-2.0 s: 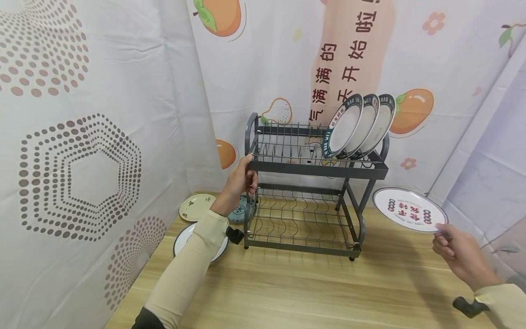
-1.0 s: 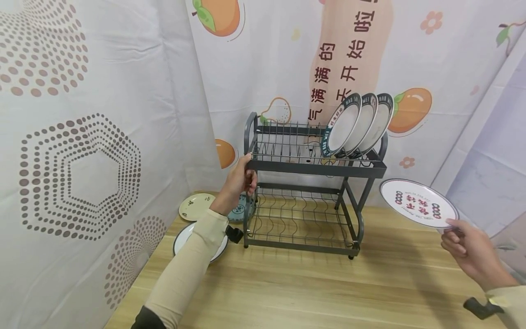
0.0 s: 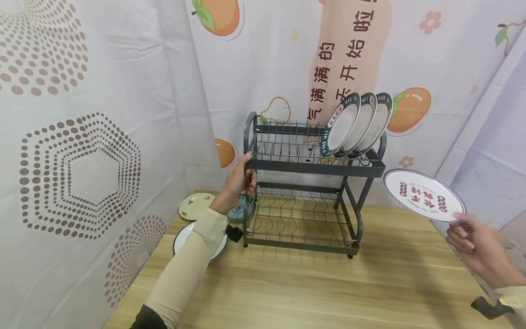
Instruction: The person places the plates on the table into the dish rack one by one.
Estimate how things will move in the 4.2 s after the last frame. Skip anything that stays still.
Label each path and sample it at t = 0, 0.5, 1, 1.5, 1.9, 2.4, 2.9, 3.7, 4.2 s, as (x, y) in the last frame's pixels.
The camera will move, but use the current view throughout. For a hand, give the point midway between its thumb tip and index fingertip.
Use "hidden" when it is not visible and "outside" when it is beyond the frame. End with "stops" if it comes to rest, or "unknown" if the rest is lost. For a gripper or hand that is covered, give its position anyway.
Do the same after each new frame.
white plate with red Chinese characters: (425, 196) (428, 191) (431, 187) (435, 183) (436, 177) (434, 170) (429, 166) (407, 156) (391, 151)
right hand: (455, 215) (460, 211) (462, 206) (468, 203) (468, 197) (464, 188) (464, 184) (448, 184) (437, 179)

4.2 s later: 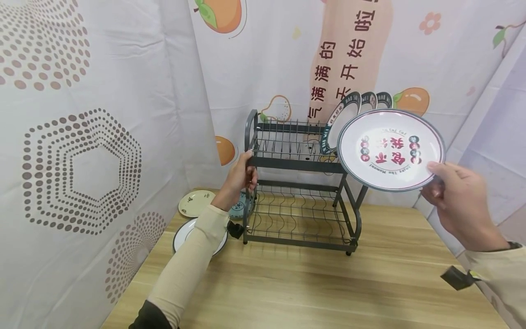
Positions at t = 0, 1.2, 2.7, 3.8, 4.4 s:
white plate with red Chinese characters: (391, 150) (360, 123) (334, 116) (326, 121) (327, 122)
right hand: (436, 178) (389, 136) (354, 124) (339, 133) (335, 140)

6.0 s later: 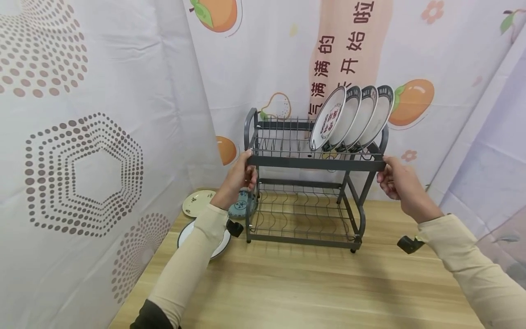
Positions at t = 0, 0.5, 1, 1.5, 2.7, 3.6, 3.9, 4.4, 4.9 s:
left hand: (246, 163) (229, 172) (204, 197) (188, 225) (178, 247) (178, 253) stops

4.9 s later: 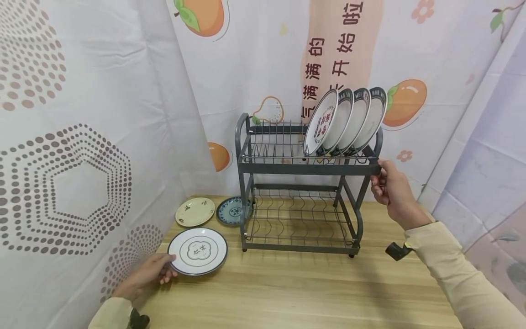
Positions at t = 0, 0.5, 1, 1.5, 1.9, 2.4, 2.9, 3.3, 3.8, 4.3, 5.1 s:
white blue-rimmed plate with flower outline: (197, 251) (196, 245) (202, 240) (215, 240) (226, 241) (241, 240) (256, 242) (268, 242) (273, 242) (277, 244) (285, 244)
left hand: (171, 264) (166, 258) (170, 252) (182, 251) (193, 250) (208, 250) (223, 249) (236, 248) (240, 246) (245, 248) (250, 248)
right hand: (378, 170) (379, 170) (378, 169) (378, 170) (379, 171) (379, 170) (378, 171) (380, 183) (329, 230) (313, 250) (316, 247)

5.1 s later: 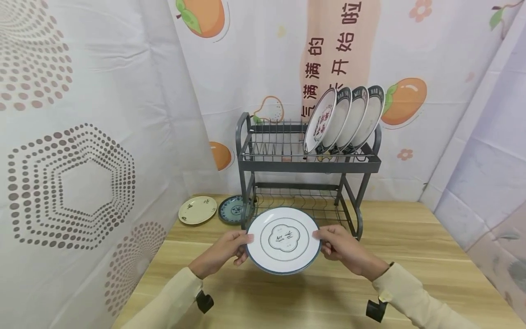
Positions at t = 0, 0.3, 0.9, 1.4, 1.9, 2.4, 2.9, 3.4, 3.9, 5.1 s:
white blue-rimmed plate with flower outline: (284, 240) (290, 234) (295, 231) (298, 221) (300, 211) (302, 196) (304, 163) (307, 141) (312, 126) (311, 110)
left hand: (250, 245) (248, 232) (234, 175) (237, 166) stops
right hand: (314, 244) (319, 239) (326, 235) (332, 225) (339, 212) (339, 195) (347, 167) (348, 144) (354, 133) (346, 110)

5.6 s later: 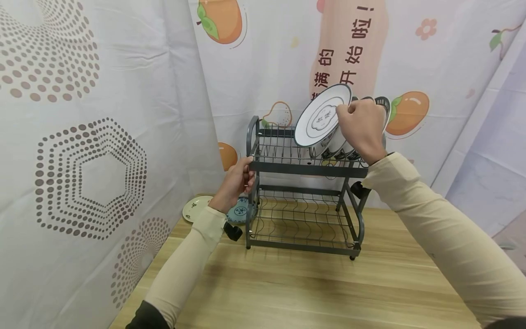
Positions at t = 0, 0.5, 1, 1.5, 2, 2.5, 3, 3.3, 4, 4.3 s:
white blue-rimmed plate with flower outline: (322, 115) (318, 120) (312, 123) (310, 125) (312, 125) stops
right hand: (350, 114) (338, 119) (327, 122) (323, 126) (324, 132) (321, 138) (333, 148) (347, 153) (386, 167) (389, 174)

